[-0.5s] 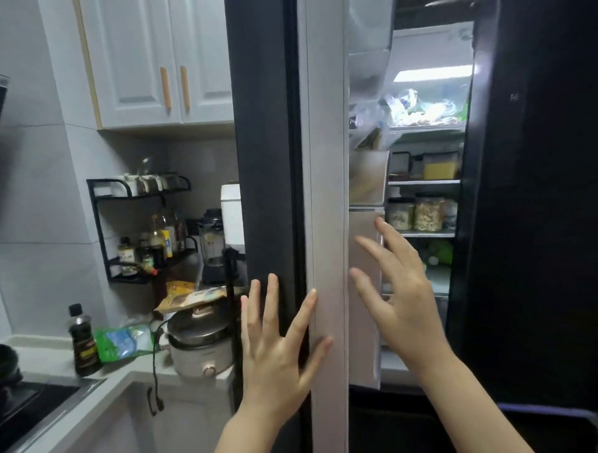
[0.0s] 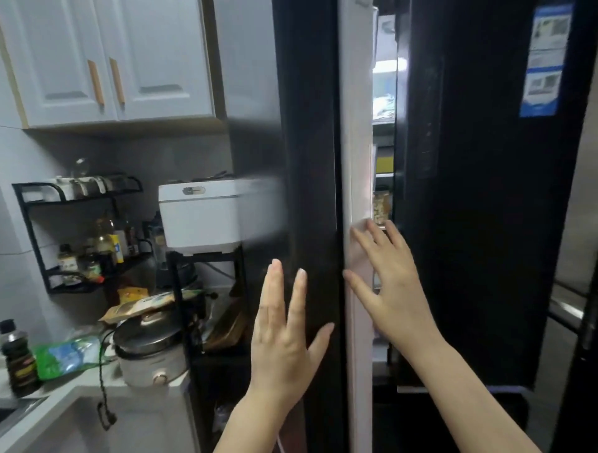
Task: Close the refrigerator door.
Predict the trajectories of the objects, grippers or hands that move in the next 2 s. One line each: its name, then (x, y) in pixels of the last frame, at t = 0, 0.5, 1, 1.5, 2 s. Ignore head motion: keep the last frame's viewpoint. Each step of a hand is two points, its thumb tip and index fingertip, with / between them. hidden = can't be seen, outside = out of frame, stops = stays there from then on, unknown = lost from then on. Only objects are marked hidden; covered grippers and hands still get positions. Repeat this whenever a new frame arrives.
dark gray refrigerator door: (285, 215) (321, 194) (320, 193) (314, 191) (315, 191)
left hand: (329, 319)/(299, 266) (392, 294)/(374, 247) (379, 281)/(379, 229) (374, 266)/(371, 218) (374, 265)/(370, 218)
right hand: (343, 269)/(352, 222) (383, 257)/(389, 212) (396, 252)/(397, 209) (391, 250)/(400, 208) (385, 252)/(396, 209)

